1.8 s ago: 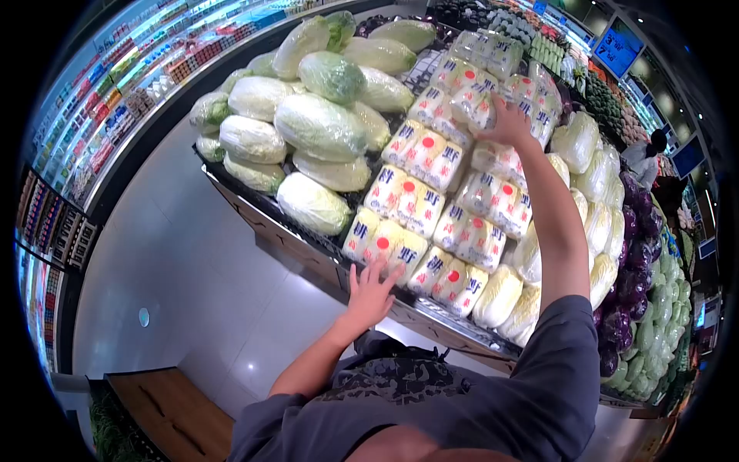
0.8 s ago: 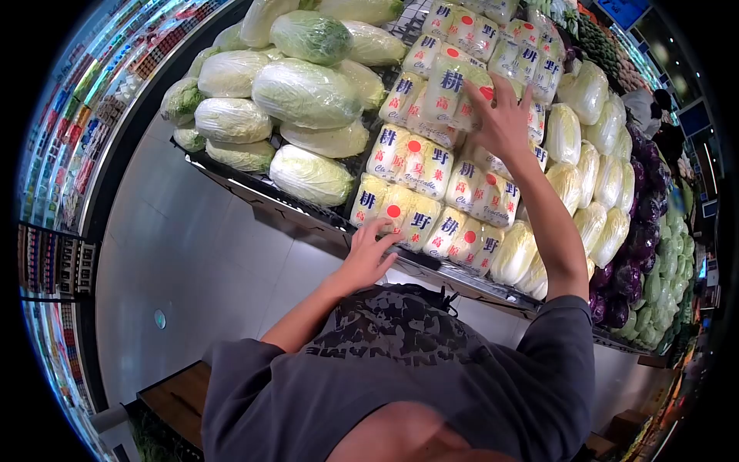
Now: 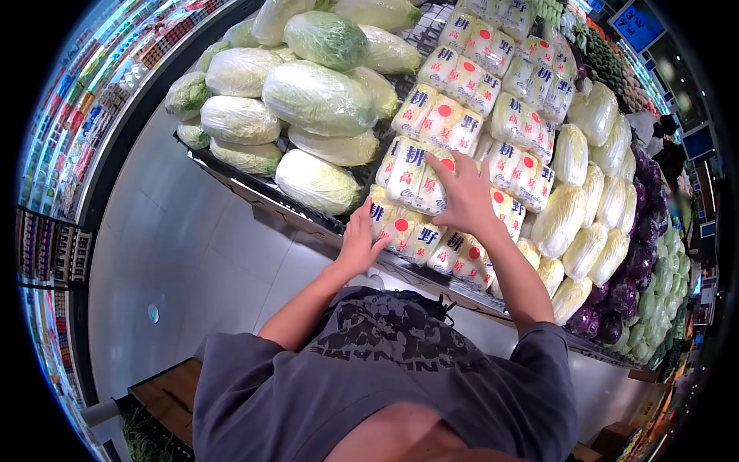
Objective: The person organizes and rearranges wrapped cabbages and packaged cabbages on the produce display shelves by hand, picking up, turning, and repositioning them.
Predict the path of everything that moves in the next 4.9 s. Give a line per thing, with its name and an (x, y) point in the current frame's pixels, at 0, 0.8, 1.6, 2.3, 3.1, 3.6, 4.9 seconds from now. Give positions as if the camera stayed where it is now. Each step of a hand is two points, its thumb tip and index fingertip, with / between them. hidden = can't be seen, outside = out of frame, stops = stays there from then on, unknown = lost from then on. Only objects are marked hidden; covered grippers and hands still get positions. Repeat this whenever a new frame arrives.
left hand: (387, 240)/(366, 198) (408, 206)/(386, 163) (403, 195)/(388, 155) (395, 187)/(388, 157) (392, 186)/(380, 158) (398, 175)/(386, 135) (480, 119)/(481, 95)
right hand: (439, 216)/(428, 155) (437, 219)/(480, 190) (447, 208)/(463, 194) (446, 217)/(465, 200) (449, 203)/(468, 181) (485, 182)/(512, 158) (512, 7)/(526, 8)

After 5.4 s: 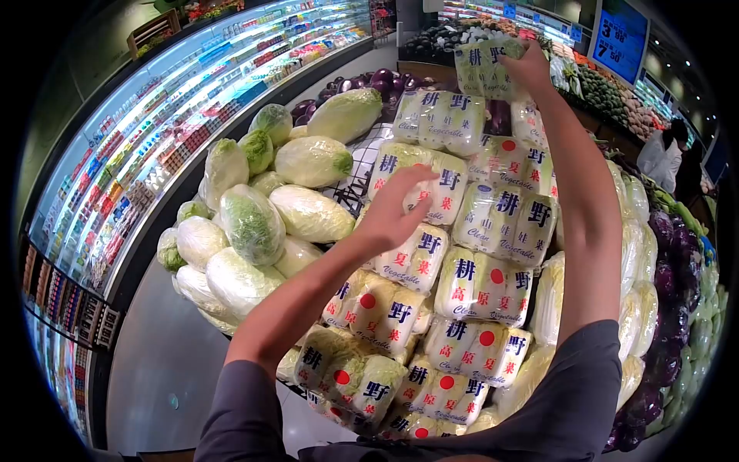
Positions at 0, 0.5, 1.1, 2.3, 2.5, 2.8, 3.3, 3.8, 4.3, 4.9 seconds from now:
blue-label baby cabbage pack: (490, 67) (551, 228) (462, 404) (440, 415) (435, 416) (426, 416) (421, 428) (407, 449) (416, 450) outside
left hand: (427, 203)/(434, 176) (478, 244)/(429, 177) (428, 406)/(413, 366) (362, 392)/(353, 354) (349, 379)/(332, 341) (355, 374)/(335, 333) (335, 386)/(307, 334) (340, 416)/(321, 386) (377, 446)/(404, 436) (396, 444)/(423, 446)
right hand: (496, 56)/(518, 49) (581, 153)/(565, 126) (507, 390)/(527, 360) (451, 436)/(479, 385) (452, 439)/(476, 389) (452, 436)/(468, 384) (444, 444)/(475, 412) outside/(449, 435) (429, 458)/(482, 441) outside/(473, 451)

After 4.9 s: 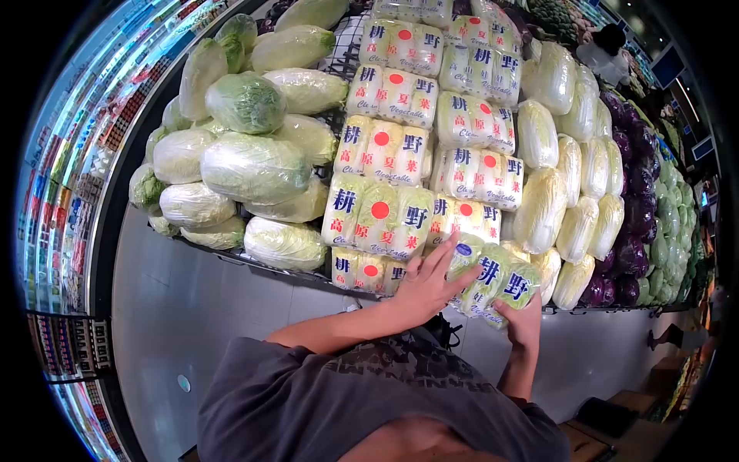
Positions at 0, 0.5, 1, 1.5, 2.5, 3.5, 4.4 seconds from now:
blue-label baby cabbage pack: (491, 281) (454, 82) (405, 43) stops
left hand: (445, 283)/(476, 266) (414, 117)/(430, 46) (389, 77)/(372, 24) (395, 67)/(363, 23) (418, 52)/(413, 18) (485, 10)/outside (471, 31)/outside
right hand: (493, 301)/(514, 272) (469, 100)/(477, 82) (419, 52)/(450, 39) (417, 47)/(446, 29) (505, 12)/(513, 15) (505, 12)/(499, 15) (511, 26)/(513, 35)

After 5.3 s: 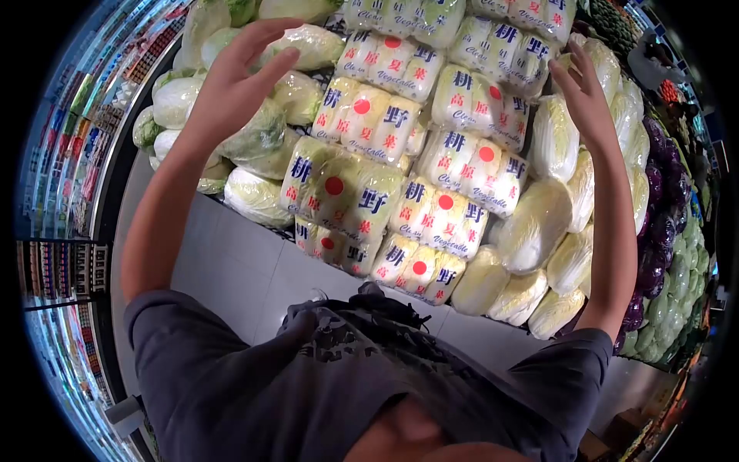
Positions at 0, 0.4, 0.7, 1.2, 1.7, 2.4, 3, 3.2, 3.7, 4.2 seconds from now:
red-dot baby cabbage pack, greenish: (341, 191) (349, 183) (353, 175) (350, 171) (351, 175) (359, 176) (369, 175) (347, 180) stops
left hand: (293, 52)/(300, 23) (316, 199)/(307, 164) (321, 183)/(307, 155) (316, 177)/(302, 149) (319, 183)/(307, 152) (323, 204)/(292, 158) (276, 243)/(263, 208) (238, 255)/(234, 232) (194, 269)/(194, 254) (156, 203)/(158, 192)
right hand: (552, 58)/(567, 39) (376, 224)/(406, 183) (360, 206)/(392, 171) (363, 192)/(385, 164) (372, 192)/(378, 184) (384, 202)/(387, 194) (373, 228)/(418, 213) (337, 231)/(379, 213) (209, 156)/(209, 123) (178, 128)/(185, 106)

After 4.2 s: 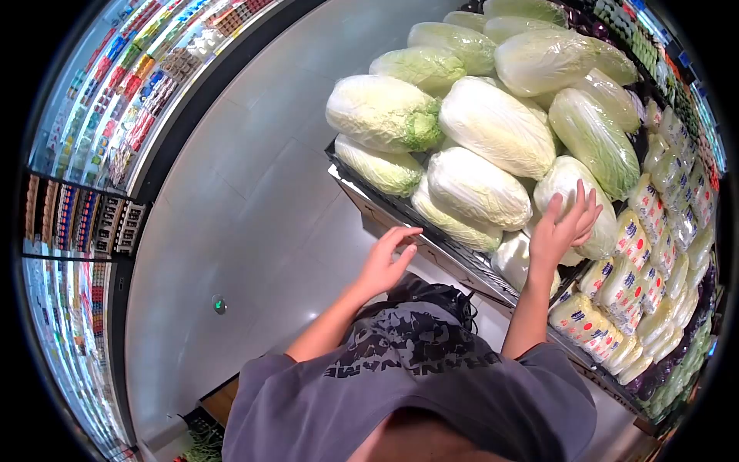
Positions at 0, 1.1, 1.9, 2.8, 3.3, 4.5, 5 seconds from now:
pale green wrapped napa cabbage: (517, 29) (517, 29) (517, 29) (527, 31) (530, 41) (529, 37) (516, 22)
left hand: (412, 247)/(419, 231) (305, 130)/(321, 115) (380, 40)/(389, 42) (496, 15)/(525, 5) (501, 14)/(536, 4) (503, 14)/(538, 14) (509, 7)/(543, 8)
right hand: (556, 194)/(579, 180) (384, 95)/(396, 86) (396, 102)/(406, 97) (504, 27)/(525, 44) (517, 32)/(534, 57) (514, 25)/(538, 49) (494, 8)/(514, 25)

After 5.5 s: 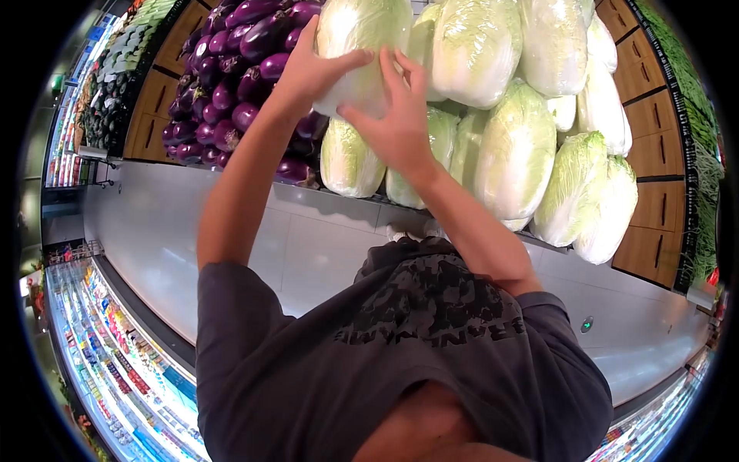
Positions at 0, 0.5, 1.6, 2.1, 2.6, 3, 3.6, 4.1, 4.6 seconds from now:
large green wrapped napa cabbage: (360, 49) (375, 118) (406, 126) (410, 135) (411, 146) stops
pale green wrapped napa cabbage: (476, 49) (476, 49) (476, 49) (476, 40) (475, 35) (478, 30) outside outside outside
left hand: (370, 56)/(332, 23) (388, 162)/(326, 104) (428, 177)/(362, 126) (424, 173)/(363, 128) (435, 97)/(402, 64) (457, 53)/(427, 31) (420, 16)/outside (401, 27)/outside (501, 32)/outside
right hand: (343, 114)/(388, 49) (364, 212)/(399, 151) (425, 197)/(441, 152) (454, 52)/(523, 37) (451, 49)/(529, 27) (453, 46)/(527, 29) outside (397, 7)/outside (538, 57)/(587, 40)

